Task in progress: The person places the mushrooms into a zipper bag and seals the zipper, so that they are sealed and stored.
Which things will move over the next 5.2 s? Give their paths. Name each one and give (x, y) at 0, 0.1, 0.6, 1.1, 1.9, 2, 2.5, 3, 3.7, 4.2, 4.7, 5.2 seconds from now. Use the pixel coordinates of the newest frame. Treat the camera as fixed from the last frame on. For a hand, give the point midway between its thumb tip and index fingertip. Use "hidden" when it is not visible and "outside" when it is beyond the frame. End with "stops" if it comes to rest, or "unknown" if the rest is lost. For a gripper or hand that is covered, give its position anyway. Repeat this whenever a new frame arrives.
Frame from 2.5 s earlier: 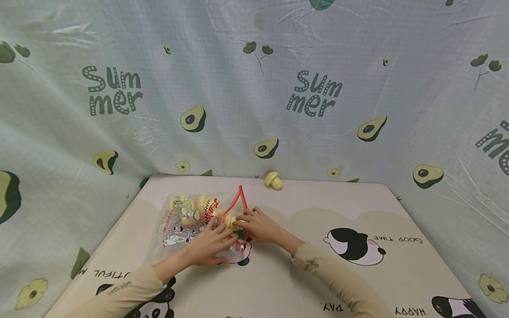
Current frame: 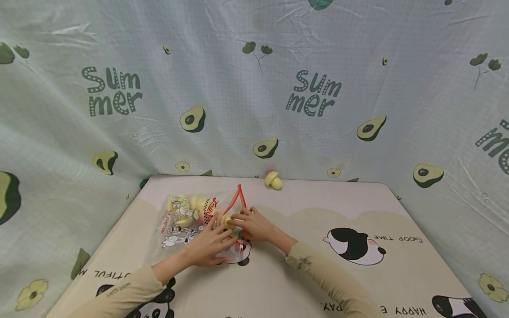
yellow toy mushroom with reddish cap: (274, 180) (274, 180) (274, 180) (274, 180) (274, 180) (274, 180) (273, 180) (272, 179) (271, 180) (269, 184) (268, 188) (268, 190)
right hand: (230, 229) (231, 229) (232, 229) (240, 223) (268, 196) (269, 194) (277, 186) (272, 182) (270, 184) (266, 186) (265, 188) (266, 191)

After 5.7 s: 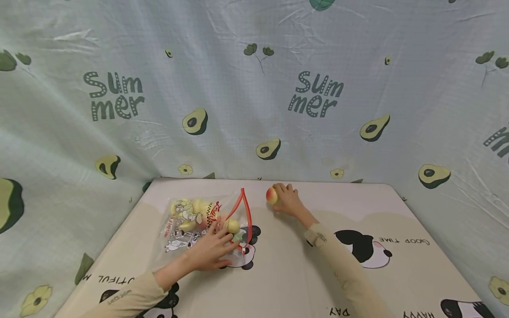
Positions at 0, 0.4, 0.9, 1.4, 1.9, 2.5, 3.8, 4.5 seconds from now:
yellow toy mushroom with reddish cap: (273, 195) (272, 197) (270, 202) (266, 206) (256, 212) (252, 214) (242, 213) (243, 214)
right hand: (270, 197) (269, 198) (265, 203) (262, 207) (253, 214) (247, 216) (238, 214) (245, 217)

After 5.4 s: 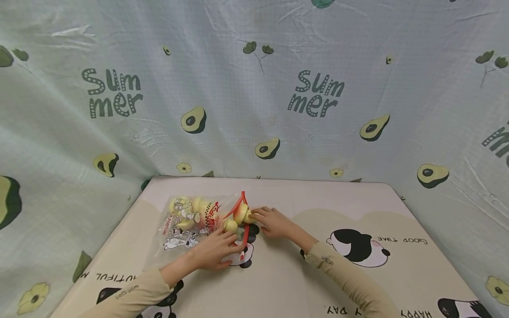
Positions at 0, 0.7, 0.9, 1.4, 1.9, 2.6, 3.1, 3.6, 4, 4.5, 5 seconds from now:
yellow toy mushroom with reddish cap: (243, 213) (239, 213) (238, 213) (237, 213) (236, 214) (233, 214) (230, 213) (227, 213) (226, 213) stops
right hand: (252, 222) (247, 222) (247, 221) (244, 221) (246, 223) (239, 225) (235, 229) (235, 231) stops

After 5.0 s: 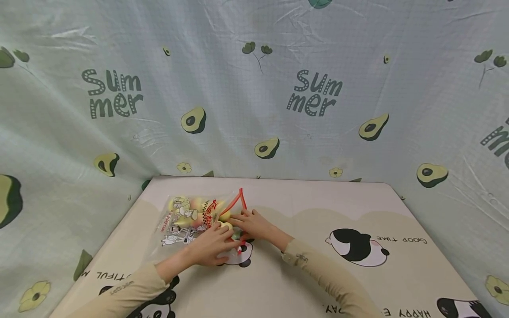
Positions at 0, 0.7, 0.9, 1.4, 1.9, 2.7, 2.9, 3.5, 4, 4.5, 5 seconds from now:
left hand: (232, 252) (232, 252) (232, 252) (231, 252) (229, 252) (227, 260) (229, 262) (230, 262) (232, 258) (230, 256) (232, 252)
right hand: (230, 230) (236, 229) (236, 229) (239, 233) (239, 239) (235, 250) stops

